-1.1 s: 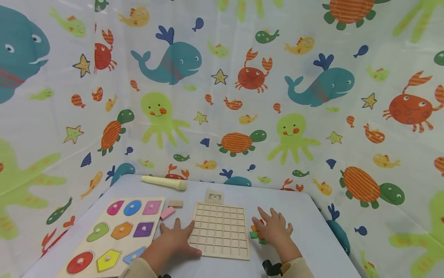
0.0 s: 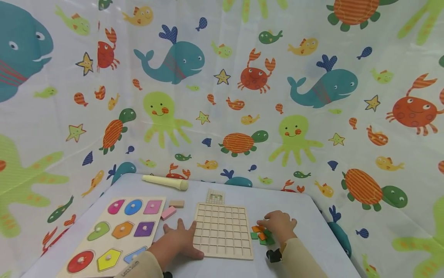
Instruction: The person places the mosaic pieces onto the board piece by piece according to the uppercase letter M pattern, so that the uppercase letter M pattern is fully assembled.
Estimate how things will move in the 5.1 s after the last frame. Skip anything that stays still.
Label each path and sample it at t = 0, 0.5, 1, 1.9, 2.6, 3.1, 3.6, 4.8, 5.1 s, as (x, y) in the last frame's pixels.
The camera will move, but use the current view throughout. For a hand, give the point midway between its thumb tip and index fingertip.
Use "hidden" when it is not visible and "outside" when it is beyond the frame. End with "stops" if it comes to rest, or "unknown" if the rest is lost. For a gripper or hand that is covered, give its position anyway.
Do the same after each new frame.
red mosaic piece: hidden hidden hidden hidden hidden (242, 211) (229, 214) hidden hidden
right hand: (259, 225) (257, 227) (256, 226) (252, 227) (251, 224) (236, 215) (223, 217) (202, 220) (200, 221)

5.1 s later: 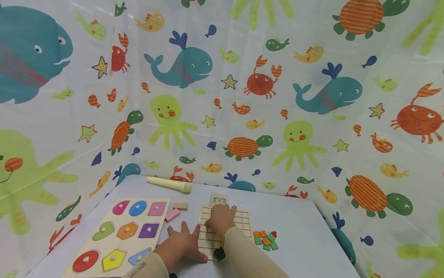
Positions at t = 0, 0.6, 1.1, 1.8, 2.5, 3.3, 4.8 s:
right hand: (205, 223) (205, 223) (204, 224) (217, 217) (256, 227) (254, 244) (254, 244)

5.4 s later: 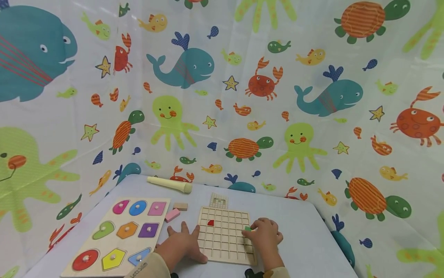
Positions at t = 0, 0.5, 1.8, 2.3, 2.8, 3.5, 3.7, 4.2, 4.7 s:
green square mosaic piece: (248, 229) (227, 223) (217, 223) stops
right hand: (243, 233) (221, 228) (213, 226) (214, 227) (214, 226) (228, 232) (240, 226) (253, 226) (253, 237)

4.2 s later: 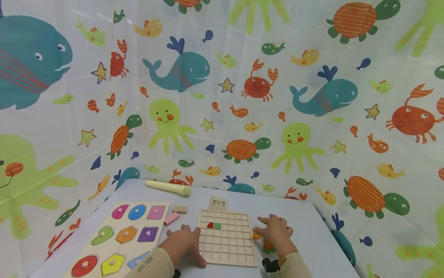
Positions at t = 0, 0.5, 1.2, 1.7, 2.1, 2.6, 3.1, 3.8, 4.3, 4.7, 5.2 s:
orange square mosaic piece: (256, 236) (256, 236) (256, 233) (257, 233) (256, 232) (247, 226) (231, 225) (224, 225) stops
right hand: (253, 227) (252, 238) (251, 237) (252, 237) (253, 237) (244, 231) (226, 230) (220, 230) stops

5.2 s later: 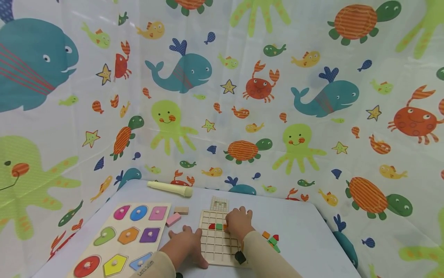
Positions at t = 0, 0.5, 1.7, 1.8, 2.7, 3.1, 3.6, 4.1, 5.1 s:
green square mosaic piece: hidden hidden hidden hidden (276, 249) (276, 244) (276, 244) (263, 238) (239, 228)
right hand: (222, 232) (224, 229) (255, 239) (260, 241) (272, 255) (272, 256) (273, 254) (259, 243) (235, 232)

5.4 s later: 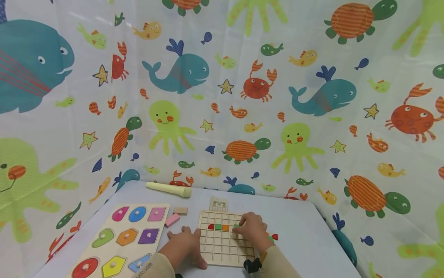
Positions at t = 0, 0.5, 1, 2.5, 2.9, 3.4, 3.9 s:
right hand: (233, 230) (229, 229) (228, 231) (229, 236) (232, 240) (234, 243) (268, 230)

